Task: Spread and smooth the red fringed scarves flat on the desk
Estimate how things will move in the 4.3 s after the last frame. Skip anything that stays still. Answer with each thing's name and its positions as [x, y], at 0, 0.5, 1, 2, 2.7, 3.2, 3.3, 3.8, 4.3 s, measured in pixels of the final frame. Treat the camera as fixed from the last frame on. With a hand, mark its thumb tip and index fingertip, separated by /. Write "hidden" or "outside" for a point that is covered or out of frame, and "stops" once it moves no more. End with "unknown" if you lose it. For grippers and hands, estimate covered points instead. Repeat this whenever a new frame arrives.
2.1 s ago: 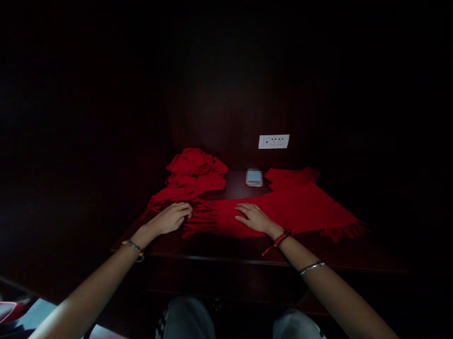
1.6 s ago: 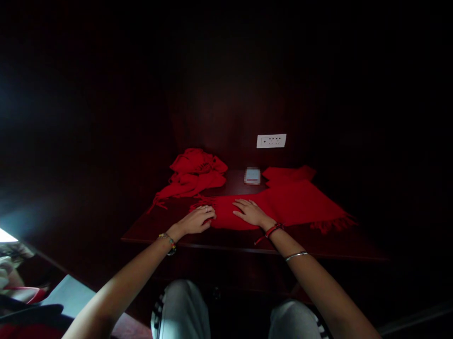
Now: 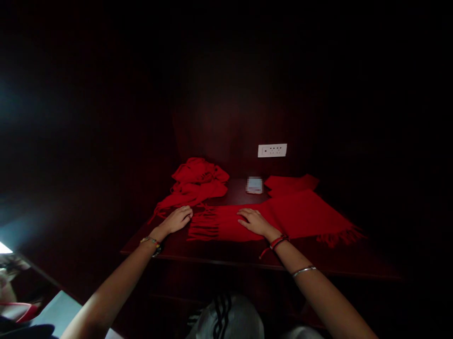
left hand: [191, 217]/[193, 219] [203, 215]/[206, 217] [202, 212]/[208, 208] [205, 212]/[206, 215] [200, 210]/[201, 212] [204, 208]/[205, 211] [200, 204]/[199, 209] [202, 208]/[203, 211] [215, 217]/[216, 219]

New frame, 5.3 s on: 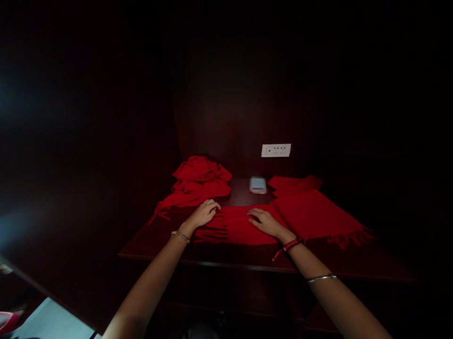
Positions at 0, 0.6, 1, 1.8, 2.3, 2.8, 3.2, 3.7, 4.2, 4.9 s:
left hand: [212, 210]/[219, 211] [217, 215]/[225, 215] [217, 215]/[225, 216] [193, 206]/[194, 209] [204, 232]/[210, 222] [212, 234]/[218, 234] [196, 234]/[207, 234] [191, 238]/[193, 244] [210, 233]/[211, 220] [222, 223]/[220, 212]
right hand: [250, 220]/[245, 216] [250, 219]/[245, 215] [250, 219]/[246, 216] [250, 219]/[245, 215] [247, 222]/[243, 213] [244, 231]/[238, 219] [238, 237]/[231, 224] unknown

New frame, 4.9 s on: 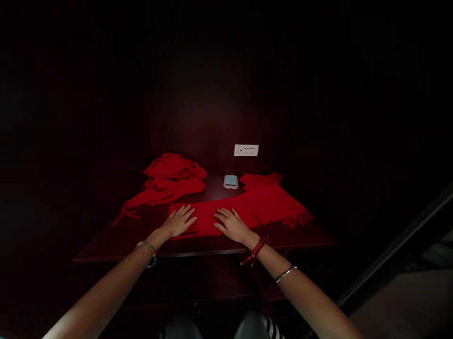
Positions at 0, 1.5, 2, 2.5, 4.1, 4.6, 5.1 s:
red fringed scarf: [247, 210] [244, 210] [245, 210] [244, 211] [268, 205] [266, 204] [263, 203]
left hand: [195, 219]/[194, 209] [195, 205]/[194, 205] [207, 204]/[206, 203] [198, 205]/[197, 206] [274, 177]/[274, 177] [260, 180]/[259, 177] [251, 204]/[246, 190]
right hand: [217, 224]/[214, 215] [209, 233]/[205, 233] [224, 235]/[222, 236] [213, 236]/[211, 236] [303, 198]/[297, 198] [311, 200]/[310, 197] [278, 201]/[283, 201]

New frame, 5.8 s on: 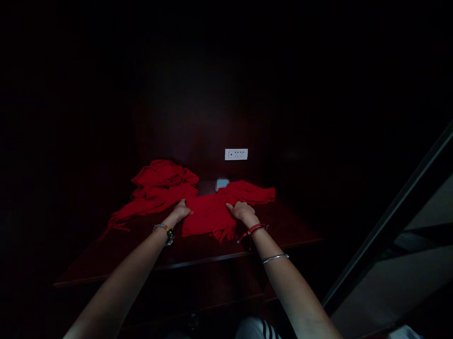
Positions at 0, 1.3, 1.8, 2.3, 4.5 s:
red fringed scarf: [208, 214] [229, 224] [229, 224] [229, 224] [197, 221]
right hand: [226, 204]/[236, 209] [253, 190]/[255, 185] unknown

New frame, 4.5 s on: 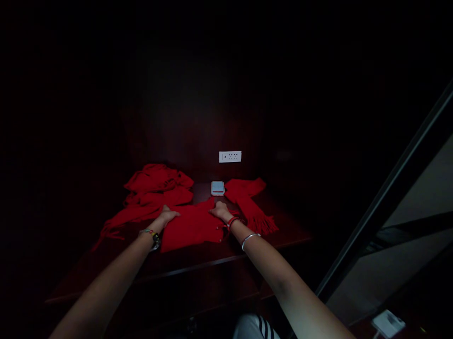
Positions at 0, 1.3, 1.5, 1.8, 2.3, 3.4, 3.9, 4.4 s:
red fringed scarf: [193, 226] [186, 225] [186, 225] [186, 225] [200, 226] [200, 226] [192, 236] [182, 237]
left hand: [180, 211]/[172, 200] [240, 207]/[236, 198] [247, 206]/[242, 197] [249, 205]/[242, 197] [207, 209]/[202, 203] [186, 217]/[188, 210] [165, 228]/[169, 219] [178, 219]/[176, 213]
right hand: [207, 211]/[209, 209] [257, 213]/[256, 205] [258, 214]/[258, 206] [259, 213]/[258, 206] [221, 213]/[221, 205] [248, 194]/[250, 193] [251, 208]/[247, 204] [238, 220]/[231, 215]

